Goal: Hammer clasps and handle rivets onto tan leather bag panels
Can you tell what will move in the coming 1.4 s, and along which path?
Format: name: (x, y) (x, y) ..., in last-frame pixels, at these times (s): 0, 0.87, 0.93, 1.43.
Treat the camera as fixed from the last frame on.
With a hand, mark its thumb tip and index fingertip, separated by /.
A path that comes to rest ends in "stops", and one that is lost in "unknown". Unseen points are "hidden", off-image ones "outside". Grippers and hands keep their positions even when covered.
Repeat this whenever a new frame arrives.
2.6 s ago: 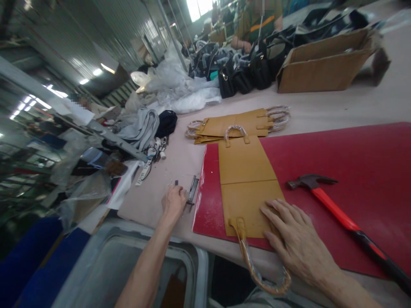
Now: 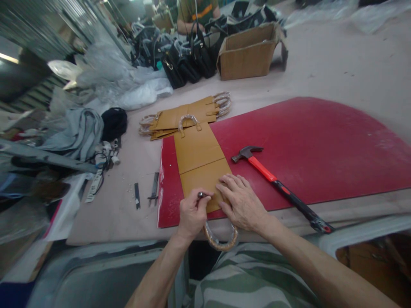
claw hammer with red and black handle: (275, 181) (279, 189) (280, 190) (267, 190)
right hand: (221, 200)/(216, 188) (265, 188)/(269, 189) (262, 186)/(268, 189) (255, 199)/(270, 213)

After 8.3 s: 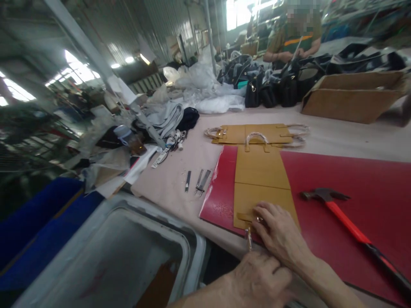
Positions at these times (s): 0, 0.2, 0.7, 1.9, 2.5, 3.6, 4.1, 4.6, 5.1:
two-pronged punch with white-taped shank: (204, 181) (204, 181) (204, 181) (204, 181) (204, 181) (222, 194) (225, 208) (228, 205) (231, 205)
left hand: (292, 291)/(287, 281) (237, 227)/(239, 228) (190, 184)/(187, 187) (202, 182)/(199, 185) (203, 181)/(199, 181) (227, 200)/(223, 194) (234, 215)/(236, 209) (236, 213)/(239, 209) (238, 212)/(241, 210)

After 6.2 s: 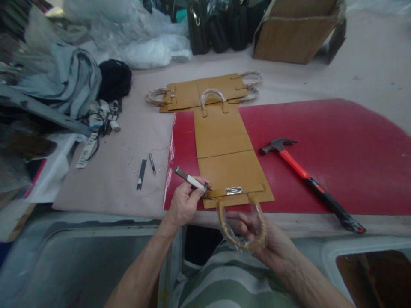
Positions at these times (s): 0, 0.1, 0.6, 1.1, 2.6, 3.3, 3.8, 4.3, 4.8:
two-pronged punch with white-taped shank: (192, 181) (192, 181) (194, 179) (185, 175) (190, 207) (194, 188) (200, 185) (201, 197) (202, 195)
left hand: (203, 188)/(204, 184) (203, 188)/(205, 184) (204, 187)/(206, 182) (200, 183)/(200, 180) (203, 207)/(207, 202) (207, 192)/(209, 188) (208, 189)/(210, 186) (210, 196)/(213, 192) (211, 194)/(215, 191)
right hand: (239, 215)/(232, 214) (231, 210)/(226, 215) (212, 200)/(212, 198) (218, 211)/(219, 213) (221, 215)/(222, 221) (223, 206)/(224, 209) (227, 208)/(220, 212) (243, 235)/(238, 234) (245, 233)/(239, 232)

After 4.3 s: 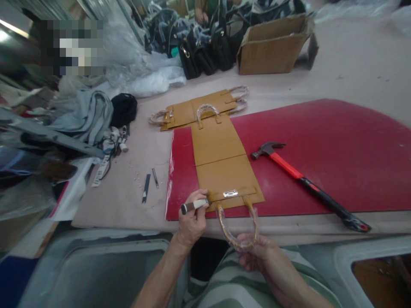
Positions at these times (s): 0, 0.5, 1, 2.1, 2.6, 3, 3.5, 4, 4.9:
claw hammer with red and black handle: (302, 178) (302, 178) (302, 178) (335, 190) (317, 182) (311, 179) (306, 182) stops
two-pronged punch with white-taped shank: (196, 204) (197, 202) (200, 201) (205, 192) (207, 194) (204, 195) (192, 193) (194, 183) (215, 173)
left hand: (204, 203)/(207, 199) (205, 201)/(208, 198) (207, 200)/(209, 197) (207, 201)/(212, 197) (206, 200)/(212, 196) (206, 201)/(210, 198) (204, 198)/(206, 195) (211, 186)/(210, 181) (227, 177)/(228, 174)
right hand: (239, 241)/(237, 241) (242, 239)/(238, 239) (244, 254)/(245, 264) (292, 203)/(302, 213) unknown

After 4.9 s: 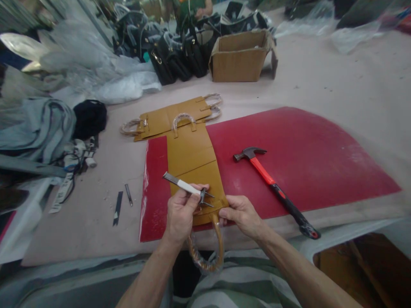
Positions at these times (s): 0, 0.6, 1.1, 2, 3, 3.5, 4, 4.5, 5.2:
claw hammer with red and black handle: (273, 186) (273, 186) (273, 186) (273, 186) (278, 190) (271, 195) (342, 220) (280, 188) (270, 185)
two-pronged punch with white-taped shank: (186, 187) (185, 186) (192, 185) (198, 188) (210, 196) (212, 194) (215, 197) (217, 198) (157, 181)
left hand: (198, 190)/(200, 186) (198, 192)/(201, 188) (204, 193)/(206, 188) (208, 195)/(211, 190) (215, 205)/(219, 200) (215, 205)/(220, 202) (215, 205)/(221, 202) (215, 207)/(221, 205) (166, 182)/(171, 185)
right hand: (219, 212)/(218, 214) (218, 210)/(218, 213) (217, 208)/(218, 210) (220, 214)/(220, 215) (276, 193)/(277, 186) (256, 178)/(260, 185) (301, 232)/(310, 240) (272, 185)/(282, 197) (219, 208)/(213, 191)

